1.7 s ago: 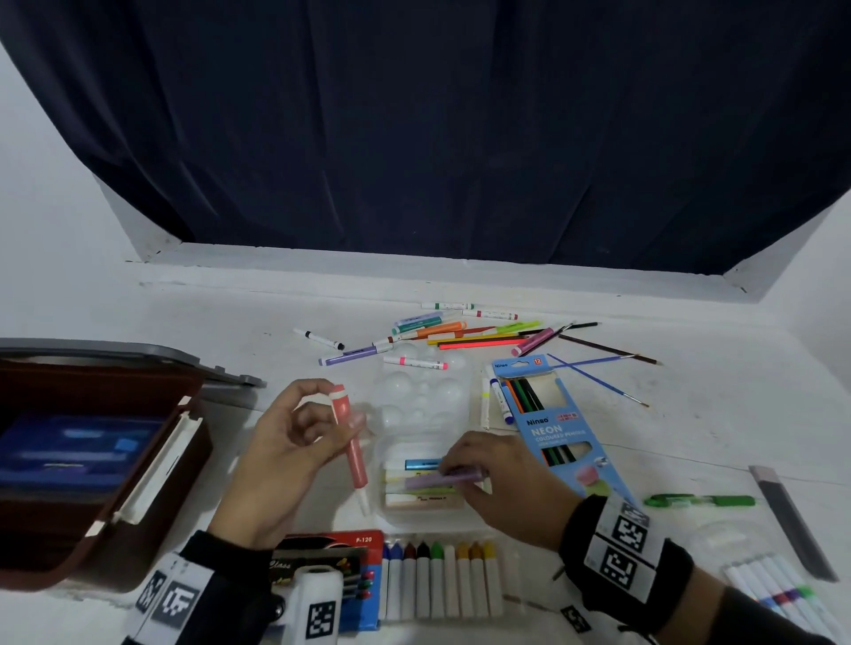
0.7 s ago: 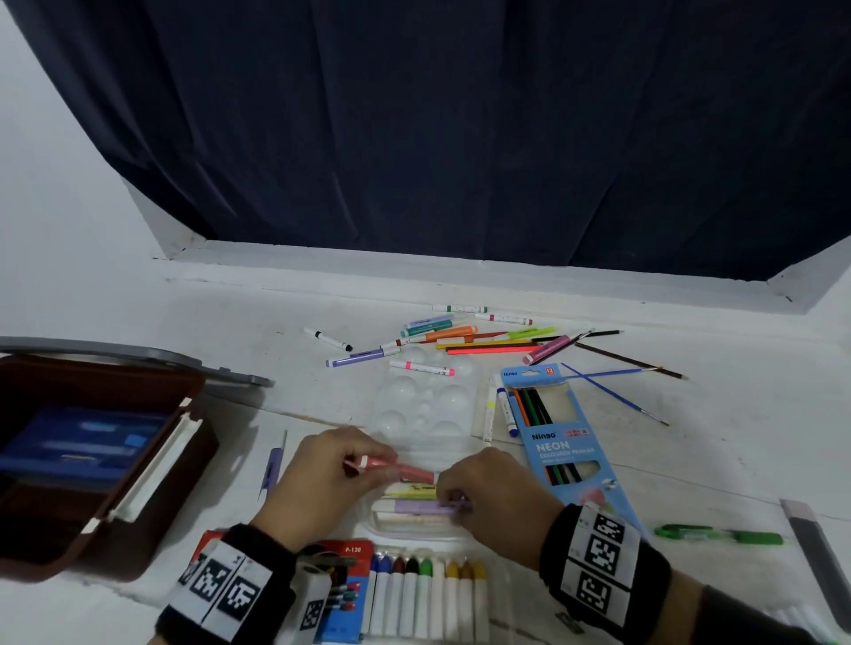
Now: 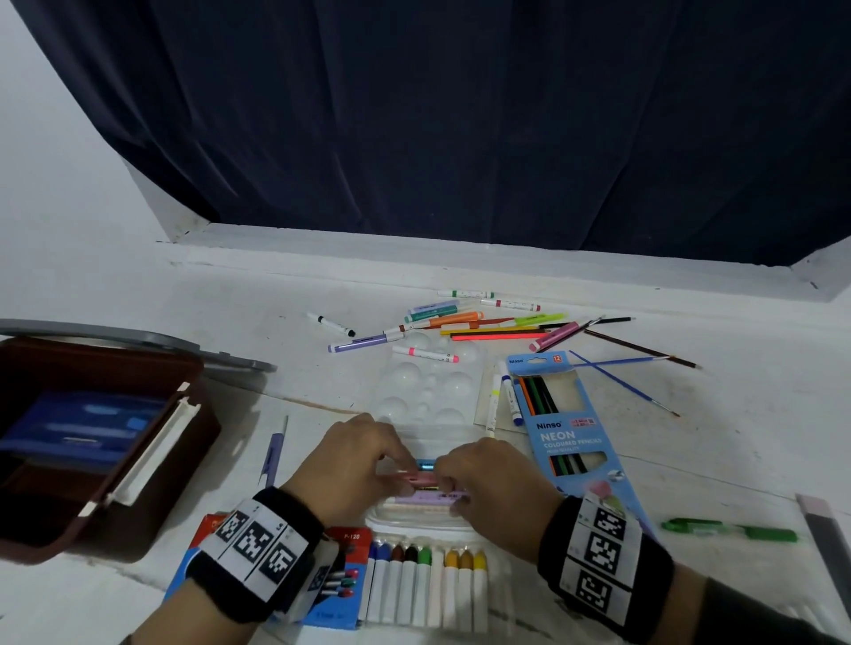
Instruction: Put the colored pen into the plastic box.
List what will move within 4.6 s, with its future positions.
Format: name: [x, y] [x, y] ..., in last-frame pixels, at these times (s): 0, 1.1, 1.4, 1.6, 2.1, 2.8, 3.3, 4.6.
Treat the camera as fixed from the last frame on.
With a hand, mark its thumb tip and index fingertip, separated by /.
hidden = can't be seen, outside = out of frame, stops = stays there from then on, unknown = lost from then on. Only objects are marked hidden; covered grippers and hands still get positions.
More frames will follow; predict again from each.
purple highlighter: [363, 342] [363, 342] [363, 342] [363, 342] [374, 334] [359, 290] [316, 431] [403, 443]
orange highlighter: [456, 318] [456, 318] [456, 318] [456, 318] [448, 316] [460, 308] [468, 394] [427, 471]
left hand: [413, 487]/[423, 468] [405, 482]/[420, 469] [395, 468]/[409, 455] [381, 400]/[387, 389] [363, 345]/[365, 347] [361, 307]/[364, 287] [325, 391]/[341, 400] [392, 439]/[412, 429]
right hand: [446, 500]/[442, 489] [441, 499]/[433, 469] [439, 485]/[438, 469] [443, 424]/[445, 421] [463, 317]/[461, 308] [466, 308]/[465, 304] [486, 379]/[485, 371] [451, 464]/[440, 472]

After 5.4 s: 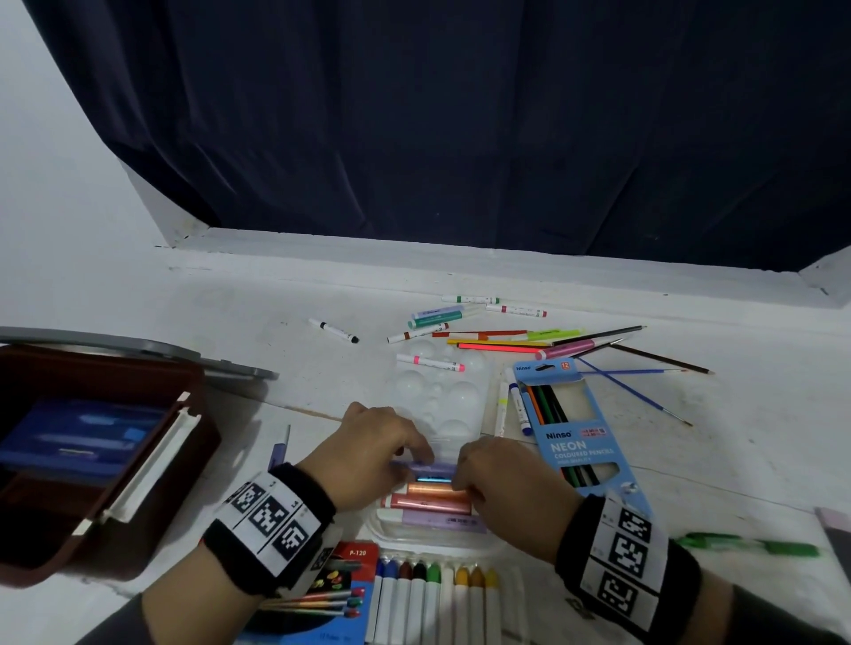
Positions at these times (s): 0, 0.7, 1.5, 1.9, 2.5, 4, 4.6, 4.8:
teal highlighter: [437, 319] [437, 319] [443, 317] [447, 317] [449, 272] [435, 509] stops
lime yellow highlighter: [555, 335] [555, 335] [546, 335] [538, 339] [532, 283] [445, 490] [443, 501] [439, 503]
left hand: [416, 468]/[434, 456] [425, 471]/[434, 464] [435, 318]/[439, 310] [434, 319]/[433, 313] [433, 280]/[432, 280] [418, 517]/[430, 505] [417, 512]/[425, 503] [415, 511]/[423, 495]
right hand: [468, 482]/[443, 481] [462, 470]/[441, 460] [563, 326]/[552, 322] [566, 327]/[554, 331] [546, 291]/[544, 287] [473, 491]/[459, 483] [464, 494]/[444, 489] [465, 496]/[444, 488]

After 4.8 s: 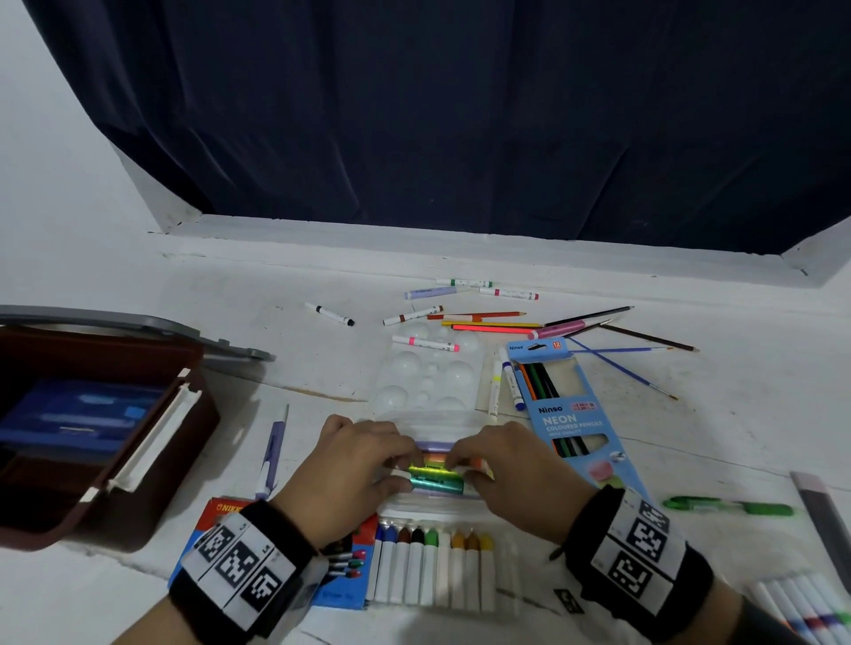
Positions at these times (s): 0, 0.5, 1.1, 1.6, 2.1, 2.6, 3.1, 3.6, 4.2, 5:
pale lavender highlighter: [432, 291] [432, 291] [432, 291] [440, 292] [427, 252] [391, 405] [370, 439] [393, 421] [403, 421] [423, 441]
magenta highlighter: [560, 328] [560, 328] [560, 328] [547, 334] [543, 270] [530, 384] [484, 426] [483, 415] [447, 442] [430, 456]
left hand: [414, 479]/[421, 465] [421, 456]/[427, 438] [433, 307]/[439, 297] [420, 293]/[420, 292] [408, 264]/[411, 262] [358, 399]/[382, 401] [342, 434]/[362, 432] [373, 410]/[387, 410] [382, 411]/[398, 410] [407, 439]/[414, 428]
right hand: [461, 464]/[441, 457] [475, 434]/[462, 426] [563, 321]/[550, 319] [565, 324]/[546, 324] [546, 283]/[543, 280] [527, 383]/[535, 336] [503, 430]/[496, 423] [509, 410]/[495, 405] [468, 441]/[461, 438] [448, 447]/[437, 443]

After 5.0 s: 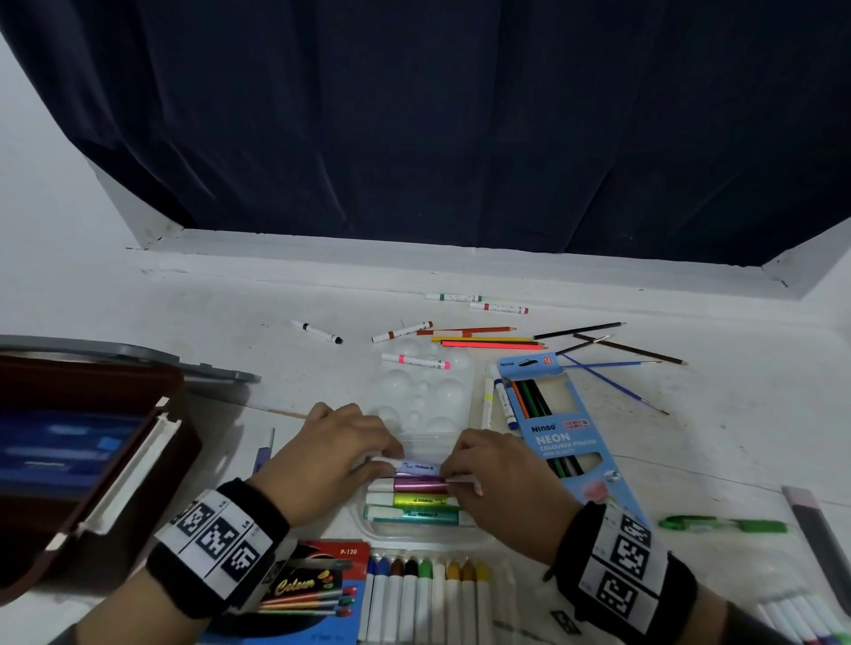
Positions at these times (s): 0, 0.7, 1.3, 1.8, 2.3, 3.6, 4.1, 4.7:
teal highlighter: [425, 513] [425, 513] [425, 513] [425, 513] [384, 502] [328, 507] stops
lime yellow highlighter: [422, 500] [422, 500] [422, 500] [422, 500] [381, 489] [309, 502] stops
pale lavender highlighter: [415, 467] [423, 473] [424, 474] [424, 474] [382, 463] [337, 462] stops
magenta highlighter: [423, 484] [424, 488] [424, 488] [424, 488] [382, 475] [331, 476] stops
purple highlighter: [263, 456] [263, 456] [263, 456] [263, 456] [263, 456] [270, 449] [292, 470] [340, 495]
clear plastic box: [423, 495] [423, 495] [423, 495] [426, 487] [388, 471] [361, 477] stops
left hand: [398, 465]/[405, 452] [396, 474]/[406, 461] [384, 518]/[395, 473] [383, 522]/[387, 453] [337, 506]/[341, 441] [280, 457]/[279, 452] [289, 491]/[314, 457] [318, 502]/[348, 483]
right hand: [441, 474]/[429, 468] [473, 481]/[463, 470] [472, 503]/[476, 449] [467, 546]/[481, 449] [432, 521]/[442, 430] [393, 472]/[384, 425] [368, 501]/[372, 456] [375, 479]/[373, 445]

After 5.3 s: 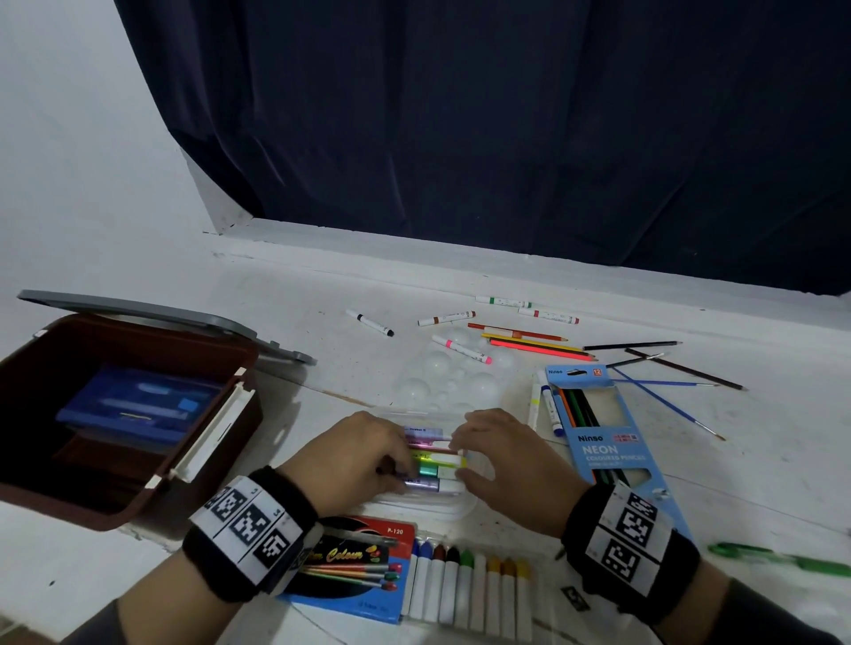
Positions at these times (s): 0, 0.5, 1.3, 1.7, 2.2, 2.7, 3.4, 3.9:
teal highlighter: [427, 471] [427, 471] [488, 453] [492, 487] hidden hidden hidden hidden
lime yellow highlighter: [436, 459] [436, 459] [485, 440] [490, 474] hidden hidden hidden hidden
pale lavender highlighter: [424, 434] [424, 434] [486, 415] [490, 449] hidden hidden hidden hidden
magenta highlighter: [427, 444] [427, 444] [486, 426] [490, 461] hidden hidden hidden hidden
purple highlighter: [424, 483] [411, 481] [483, 467] [492, 502] hidden hidden hidden hidden
clear plastic box: [424, 463] [424, 463] [486, 438] [494, 477] [446, 438] [441, 481] stops
white plastic lid: hidden hidden [409, 467] [379, 360] [441, 486] [443, 476] stops
left hand: [407, 486]/[421, 474] [332, 460]/[351, 420] [371, 453]/[383, 427] [324, 365]/[332, 316] [381, 483]/[388, 436] [399, 482]/[401, 427] [401, 487]/[399, 436] [388, 490]/[397, 431]
right hand: [452, 466]/[445, 441] [464, 451]/[467, 403] [540, 447]/[541, 411] [547, 481]/[548, 437] [543, 472]/[511, 442] [479, 491]/[487, 420] [471, 496]/[475, 410] [481, 508]/[476, 420]

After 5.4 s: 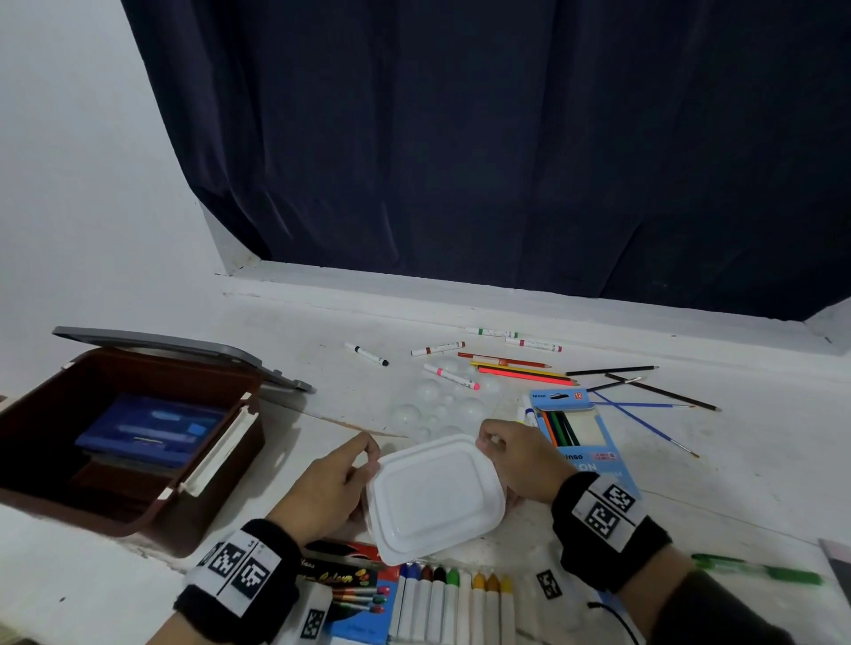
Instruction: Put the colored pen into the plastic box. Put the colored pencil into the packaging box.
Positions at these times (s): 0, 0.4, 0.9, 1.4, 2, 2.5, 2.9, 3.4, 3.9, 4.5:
clear plastic box: [435, 501] [430, 490] [415, 497] [382, 458] [88, 409] [91, 418] [114, 406] [114, 410] [55, 400] [101, 419]
white plastic lid: [435, 497] [430, 485] [414, 492] [379, 451] [67, 400] [77, 411] [104, 399] [108, 405] [50, 395] [104, 414]
left hand: [376, 461]/[375, 469] [374, 458]/[381, 465] [365, 465]/[381, 450] [288, 451]/[302, 436] [48, 404]/[61, 391] [30, 411]/[68, 386] [24, 412]/[73, 389] [18, 414]/[71, 391] [46, 416]/[67, 397] [241, 480]/[260, 457]
right hand: [480, 437]/[485, 453] [455, 456]/[467, 437] [432, 539]/[411, 432] [389, 513]/[399, 399] [110, 483]/[173, 366] [107, 468]/[170, 409] [132, 446]/[189, 392] [152, 461]/[183, 397] [101, 456]/[148, 374] [373, 503]/[388, 477]

